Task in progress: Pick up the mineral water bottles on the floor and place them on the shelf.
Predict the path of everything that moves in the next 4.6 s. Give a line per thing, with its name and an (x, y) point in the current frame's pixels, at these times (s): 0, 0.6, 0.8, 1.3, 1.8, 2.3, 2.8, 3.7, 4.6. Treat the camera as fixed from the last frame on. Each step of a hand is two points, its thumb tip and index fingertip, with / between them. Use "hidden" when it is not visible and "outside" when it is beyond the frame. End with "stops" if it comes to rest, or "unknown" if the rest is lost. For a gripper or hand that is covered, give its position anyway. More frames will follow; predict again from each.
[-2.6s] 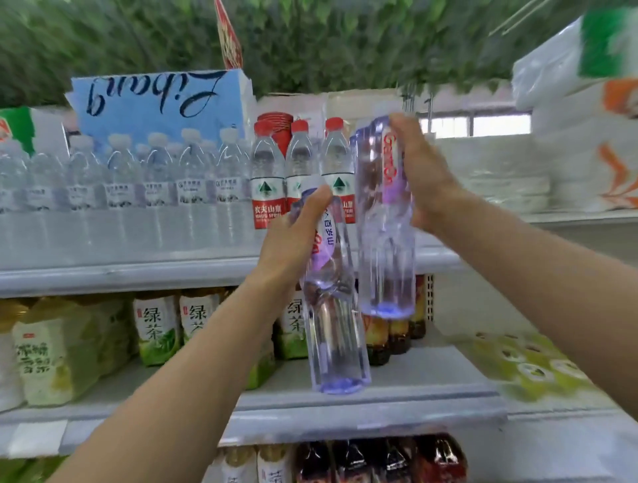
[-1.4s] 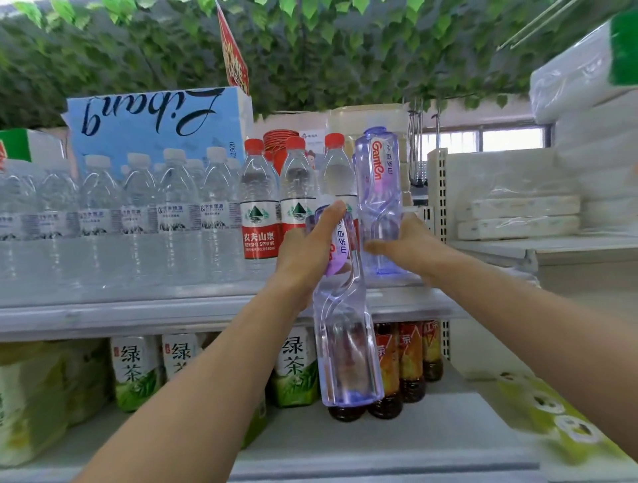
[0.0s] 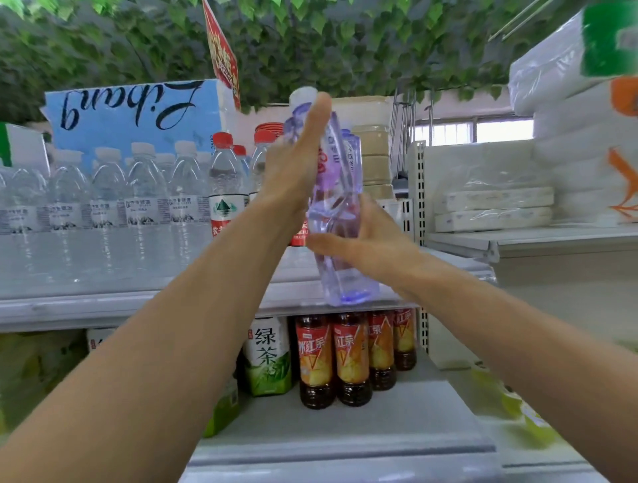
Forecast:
purple Ganten water bottle: (330, 199) (394, 193) (395, 191) (381, 194) (377, 194) stops
left hand: (325, 90)/(335, 136) (365, 242)/(347, 168) (363, 243)/(350, 170) (365, 244)/(350, 170) (364, 244)/(350, 171) (334, 259)/(307, 209) outside/(174, 442) outside outside
right hand: (299, 245)/(322, 208) (365, 219)/(395, 191) (374, 227)/(402, 208) (369, 230)/(391, 210) (366, 229)/(389, 210) (378, 250)/(392, 205) outside/(252, 417) outside outside

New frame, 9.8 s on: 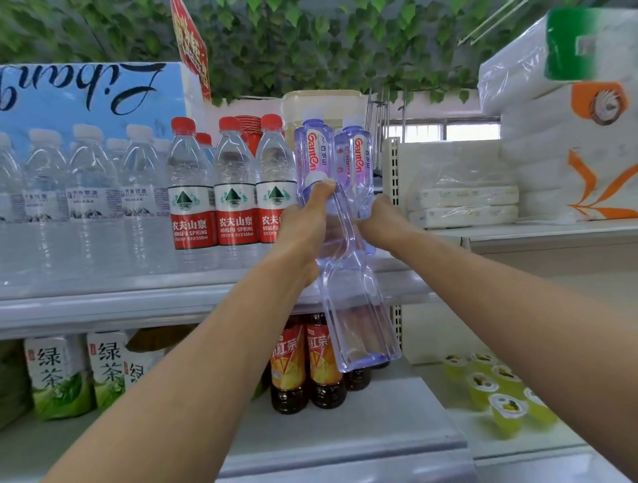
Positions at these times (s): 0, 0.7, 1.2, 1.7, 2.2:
purple Ganten water bottle: (356, 187) (359, 172) stops
purple Ganten water bottle: (347, 276) (328, 206) (375, 146) (369, 185) (365, 187)
left hand: (333, 183)/(340, 203) (267, 112)/(304, 147) (309, 126)/(292, 115) (333, 235)/(309, 162) (333, 240)/(310, 164)
right hand: (347, 223)/(366, 206) (308, 228)/(321, 201) (350, 168)/(358, 154) (349, 204)/(361, 189) (352, 221)/(364, 189)

